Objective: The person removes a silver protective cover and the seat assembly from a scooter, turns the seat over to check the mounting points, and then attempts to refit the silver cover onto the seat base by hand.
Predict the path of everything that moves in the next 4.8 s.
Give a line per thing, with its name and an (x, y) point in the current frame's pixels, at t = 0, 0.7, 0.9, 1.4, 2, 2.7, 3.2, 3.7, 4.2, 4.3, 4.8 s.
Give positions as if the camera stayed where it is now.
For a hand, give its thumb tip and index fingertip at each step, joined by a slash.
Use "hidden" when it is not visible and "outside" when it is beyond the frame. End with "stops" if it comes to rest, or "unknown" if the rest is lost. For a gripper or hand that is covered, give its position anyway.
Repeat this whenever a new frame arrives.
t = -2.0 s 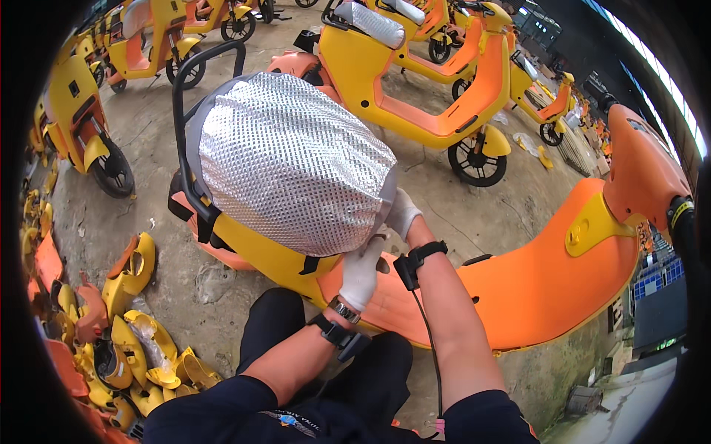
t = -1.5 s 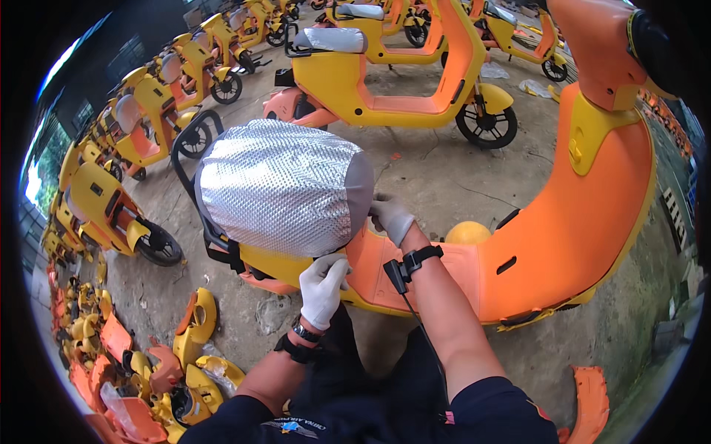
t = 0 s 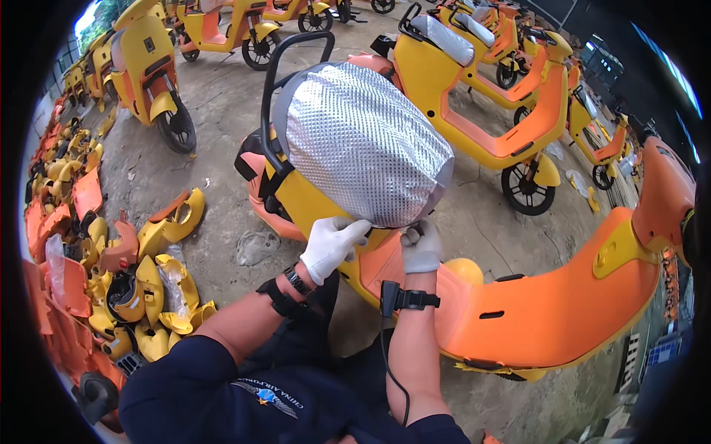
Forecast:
left hand: (367, 223)/(364, 239) (361, 218)/(362, 225) (359, 218)/(361, 224) (355, 219)/(355, 225) (358, 210)/(356, 215) (364, 219)/(361, 226) (366, 221)/(360, 230) (355, 220)/(356, 221) (352, 215)/(354, 214) (351, 220)/(355, 217) (344, 220)/(341, 223)
right hand: (422, 220)/(423, 220) (389, 238)/(386, 238) (387, 230)/(378, 237) (375, 225)/(368, 232) (376, 245)/(379, 227) (386, 245)/(388, 232) (388, 251)/(384, 230) (373, 231)/(374, 217) (366, 235)/(364, 227) (365, 238)/(362, 230) (375, 243)/(373, 238)

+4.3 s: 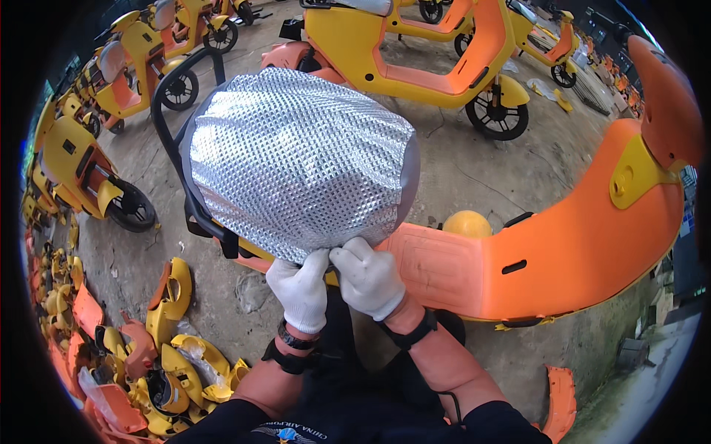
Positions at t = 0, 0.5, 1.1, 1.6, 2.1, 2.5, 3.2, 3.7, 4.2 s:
gray scooter seat with silver cover: (300, 162) (298, 158) (297, 151) (420, 121) (467, 127) (481, 127) (471, 117) (482, 128) (494, 89)
left hand: (319, 250)/(321, 245) (314, 250)/(312, 253) (210, 123)/(201, 122) (411, 144)/(372, 15) (392, 210)/(393, 189) (454, 180)/(444, 148) (424, 112)/(422, 120) (481, 77)/(467, 55) (552, 92)/(551, 70)
right hand: (343, 263)/(336, 257) (357, 261)/(352, 258) (401, 212)/(399, 219) (449, 212)/(439, 214) (464, 229)/(454, 221) (494, 229)/(492, 214) (489, 191)/(501, 165) (565, 162)/(570, 132) (590, 116)/(586, 75)

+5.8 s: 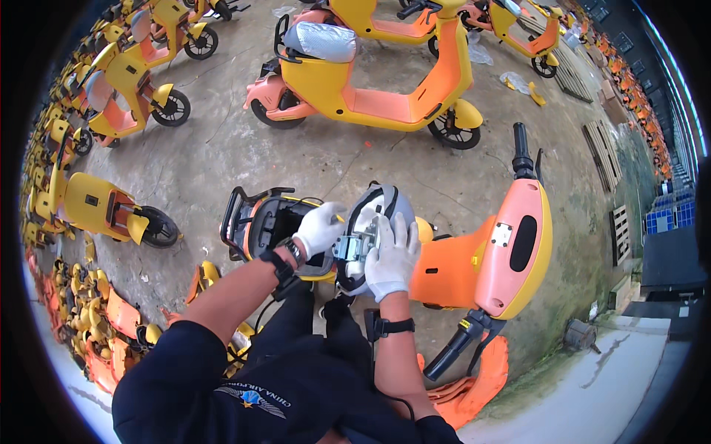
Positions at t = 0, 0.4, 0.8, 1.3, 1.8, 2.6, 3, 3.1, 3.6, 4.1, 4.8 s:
gray scooter seat with silver cover: (378, 235) (380, 240) (381, 243) (380, 242) (380, 231) (324, 233) (322, 231) (320, 231) (318, 231) (318, 219) (315, 217)
left hand: (345, 225)/(346, 211) (382, 204)/(403, 198) (386, 206)/(399, 208) (384, 204)/(390, 207) (376, 204)/(379, 194) (295, 203)/(295, 206) (291, 197)/(289, 193) (288, 199)/(285, 194) (276, 206)/(277, 203) (298, 200)/(289, 194) (300, 200)/(284, 202)
right hand: (378, 250)/(385, 219) (390, 260)/(404, 231) (393, 269)/(409, 239) (393, 270)/(409, 241) (382, 257)/(407, 230) (342, 261)/(353, 248) (365, 207)/(364, 202) (355, 197)/(352, 194) (329, 205)/(322, 206) (328, 201)/(330, 198) (307, 194)/(318, 201)

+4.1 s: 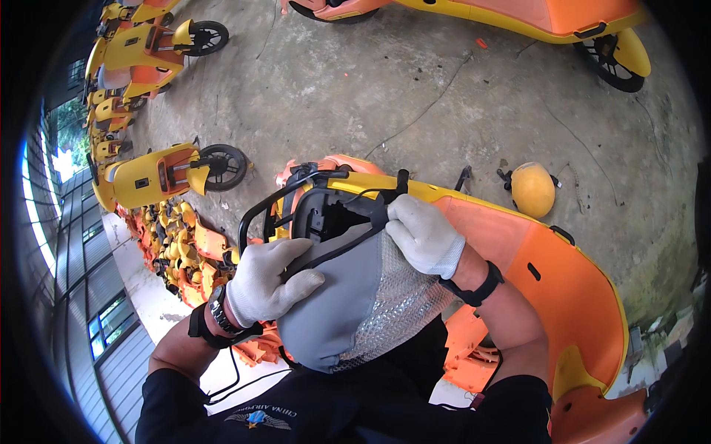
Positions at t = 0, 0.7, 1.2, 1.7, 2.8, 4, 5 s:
gray scooter seat with silver cover: (358, 294) (353, 292) (358, 299) (352, 300) (339, 290) (345, 296) (344, 287)
left hand: (319, 278)/(311, 247) (325, 272)/(304, 262) (334, 271)/(316, 263) (326, 281)/(312, 235) (319, 264)/(306, 247) (334, 229)/(321, 225) (319, 220)/(308, 227)
right hand: (390, 228)/(395, 221) (348, 228)/(373, 229) (342, 223)/(369, 229) (335, 238)/(336, 221) (356, 220)/(351, 208) (362, 219)/(368, 214) (319, 210)/(327, 206)

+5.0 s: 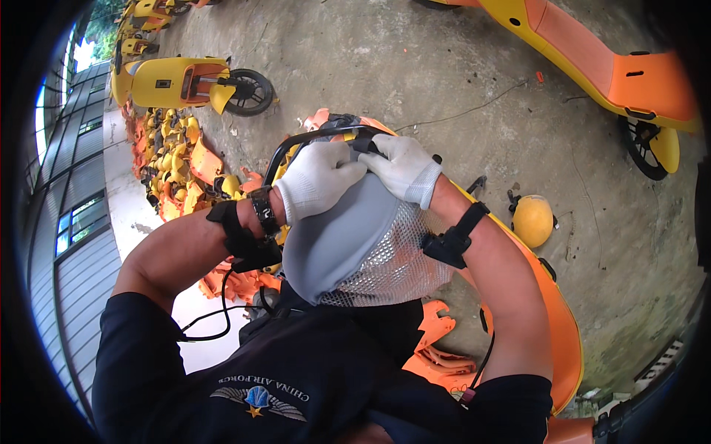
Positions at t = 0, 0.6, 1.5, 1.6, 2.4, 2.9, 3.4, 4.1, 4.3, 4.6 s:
gray scooter seat with silver cover: (361, 239) (366, 231) (377, 271) (382, 274) (436, 278) (383, 225) (367, 223) (356, 218) stops
left hand: (364, 166)/(347, 170) (346, 263)/(334, 182) (377, 223)/(381, 218) (384, 224)/(386, 222) (356, 322)/(371, 302) (347, 265)/(346, 251) (345, 251)/(340, 241) (337, 245)/(334, 229) stops
right hand: (363, 158)/(368, 158) (371, 146)/(381, 149) (396, 164)/(412, 160) (395, 164)/(412, 159) (486, 284)/(489, 269) (400, 273)/(435, 249) (388, 261)/(399, 255) (367, 256)/(380, 250) (366, 250)/(379, 240) (365, 250)/(378, 245)

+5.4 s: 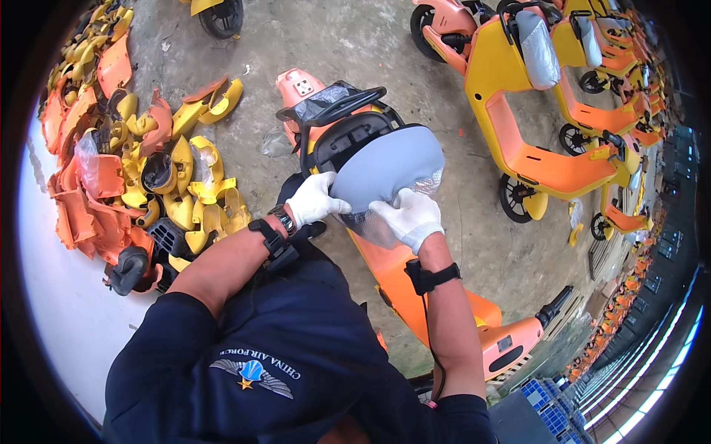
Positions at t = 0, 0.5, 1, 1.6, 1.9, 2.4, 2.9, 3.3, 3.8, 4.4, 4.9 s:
gray scooter seat with silver cover: (388, 180) (385, 178) (385, 176) (382, 176) (380, 176) (373, 170) (378, 173) (374, 173) (376, 168) (381, 170) (391, 178)
left hand: (349, 207)/(346, 189) (350, 205)/(342, 187) (353, 208)/(346, 185) (356, 208)/(341, 184) (352, 210)/(337, 184) (340, 202)/(323, 186) (348, 198)/(330, 186) (344, 203)/(332, 179) (351, 209)/(318, 163) (354, 194)/(338, 175) (366, 184)/(344, 152)
right hand: (377, 205)/(400, 208) (375, 192)/(392, 204) (381, 198)/(400, 208) (369, 192)/(391, 207) (371, 199)/(393, 211) (364, 195)/(385, 203) (359, 187)/(383, 201) (367, 192)/(390, 207) (367, 195)/(384, 203) (372, 205)/(387, 215) (434, 157)/(428, 163)

